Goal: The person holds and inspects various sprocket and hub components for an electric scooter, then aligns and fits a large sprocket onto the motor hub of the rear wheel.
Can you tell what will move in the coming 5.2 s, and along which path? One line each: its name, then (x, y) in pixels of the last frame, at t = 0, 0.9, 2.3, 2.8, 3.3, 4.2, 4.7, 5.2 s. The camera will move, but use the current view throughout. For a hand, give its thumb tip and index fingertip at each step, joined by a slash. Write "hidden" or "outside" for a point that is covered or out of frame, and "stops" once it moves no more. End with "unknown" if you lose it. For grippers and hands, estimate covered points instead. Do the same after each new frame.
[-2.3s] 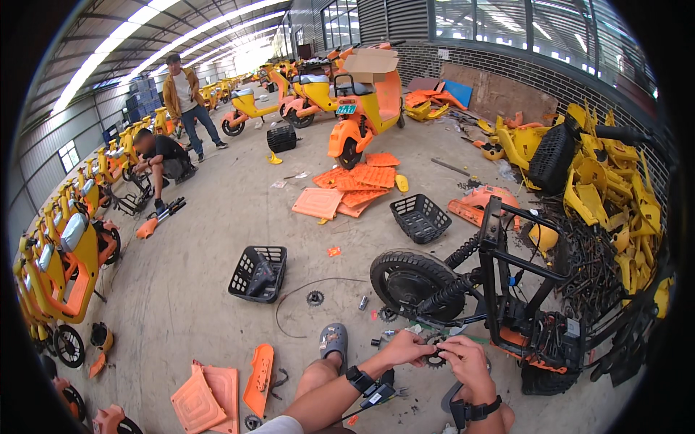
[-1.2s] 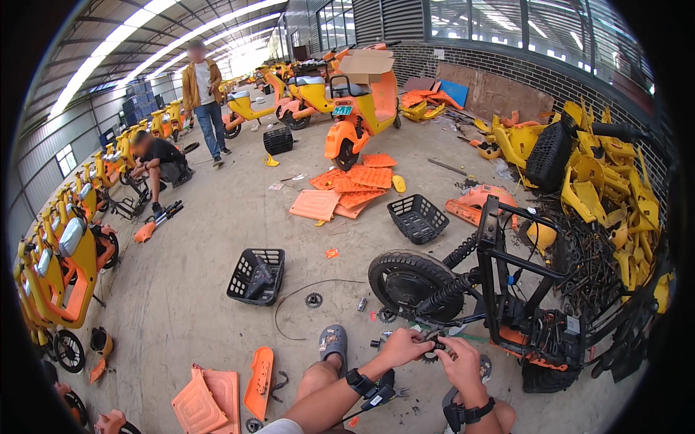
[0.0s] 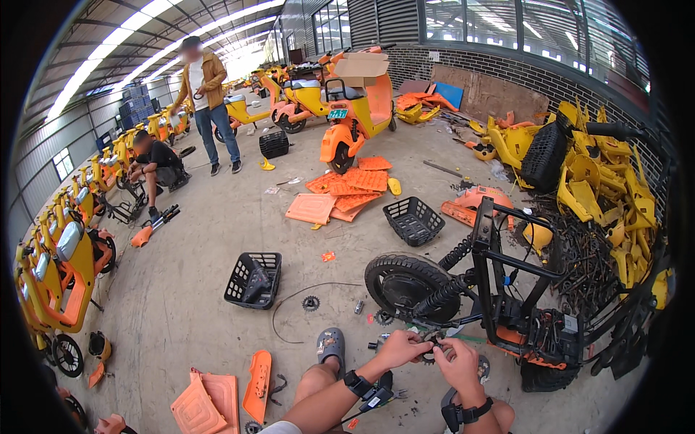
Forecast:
right hand: (437, 351)/(443, 343) (439, 351)/(443, 339) (438, 350)/(443, 338) (439, 350)/(443, 338) (439, 351)/(443, 337) (466, 351)/(466, 339) unknown

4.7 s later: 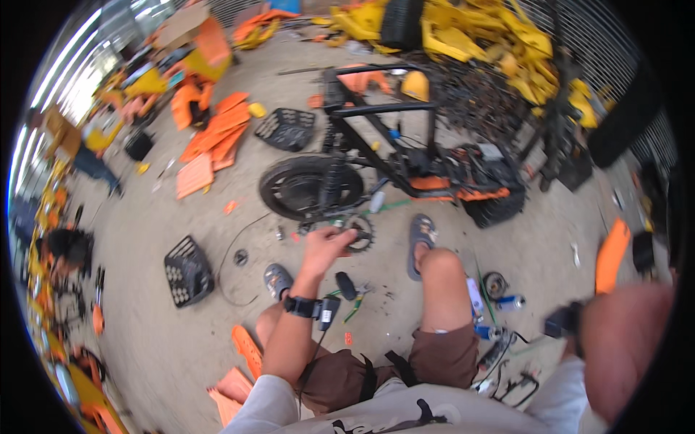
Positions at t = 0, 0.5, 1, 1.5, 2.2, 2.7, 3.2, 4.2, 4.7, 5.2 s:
dark metal sprocket with hub: (356, 233) (342, 232) (349, 232) (351, 230) (352, 225) (345, 228) (345, 227) (356, 225) (370, 228) (366, 226)
left hand: (353, 230)/(349, 241) (338, 230)/(335, 239) (347, 235)/(339, 234) (347, 233)/(339, 229) (352, 236)/(339, 217) (347, 236)/(334, 217) (346, 237)/(332, 217) (333, 223)/(344, 218) (354, 229)/(364, 231) (360, 238)/(367, 239)

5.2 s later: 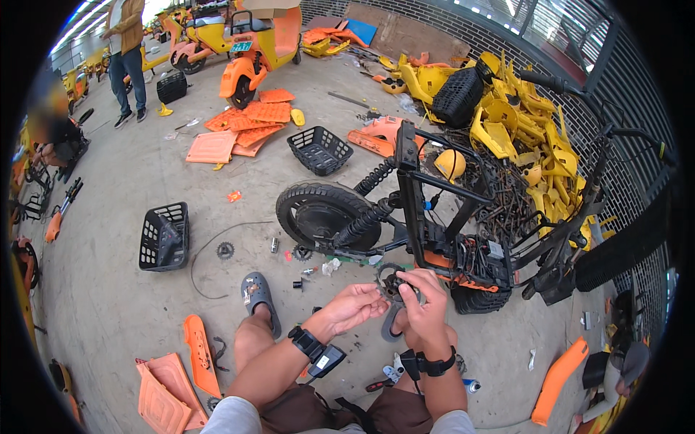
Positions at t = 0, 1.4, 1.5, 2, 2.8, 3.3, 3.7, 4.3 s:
dark metal sprocket with hub: (392, 283) (379, 286) (379, 286) (380, 287) (367, 283) stops
left hand: (377, 291)/(384, 294) (369, 286)/(393, 270) (370, 286)/(393, 270) (385, 301)/(391, 279) (368, 292)/(366, 278) (363, 291)/(362, 272) stops
right hand: (403, 288)/(402, 274) (389, 295)/(391, 282) (389, 296)/(391, 282) (389, 297)/(391, 287) (372, 293)/(381, 287) (371, 292)/(381, 285) (372, 291)/(379, 292) (369, 294)/(372, 295)

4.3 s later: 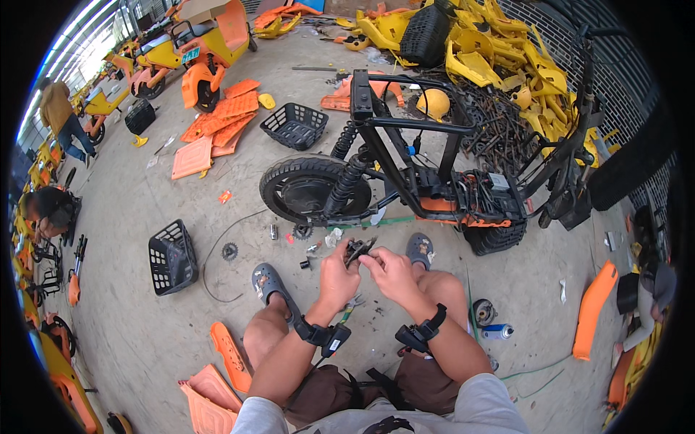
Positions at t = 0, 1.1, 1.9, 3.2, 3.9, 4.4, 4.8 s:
dark metal sprocket with hub: (358, 251) (369, 255) (372, 264) (367, 263) stops
left hand: (355, 261)/(351, 240) (367, 264)/(364, 250) (372, 274)/(368, 260) (365, 272)/(357, 254) stops
right hand: (363, 260)/(369, 260) (373, 260)/(377, 270) (375, 263)/(372, 279) (370, 271)/(380, 276) stops

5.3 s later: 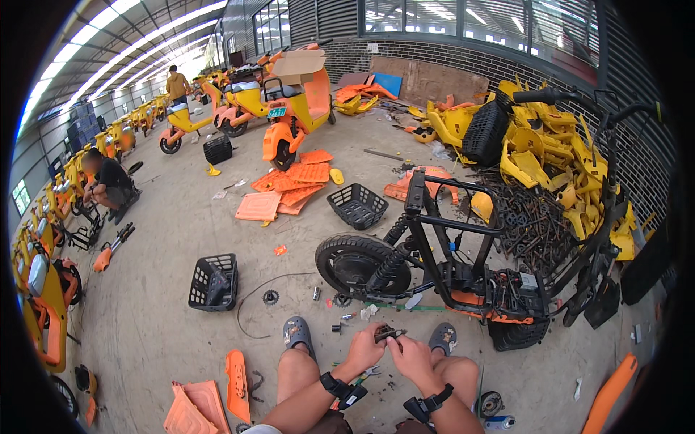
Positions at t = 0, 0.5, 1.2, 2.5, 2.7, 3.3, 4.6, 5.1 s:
dark metal sprocket with hub: (389, 333) (390, 334) (387, 332) (382, 328) (382, 328) (374, 330) (363, 322) (359, 324)
left hand: (386, 340)/(383, 325) (388, 340)/(385, 324) (380, 340)/(379, 323) (380, 336)/(376, 321) (378, 333)/(375, 318) (374, 336)/(374, 324) (355, 328)/(358, 313) (355, 329)/(357, 315)
right hand: (389, 340)/(398, 346) (390, 340)/(399, 345) (390, 341)/(399, 343) (387, 337)/(394, 337) (388, 337)/(393, 339) (382, 335)/(382, 343) (370, 339)/(373, 337) (366, 334)/(374, 339)

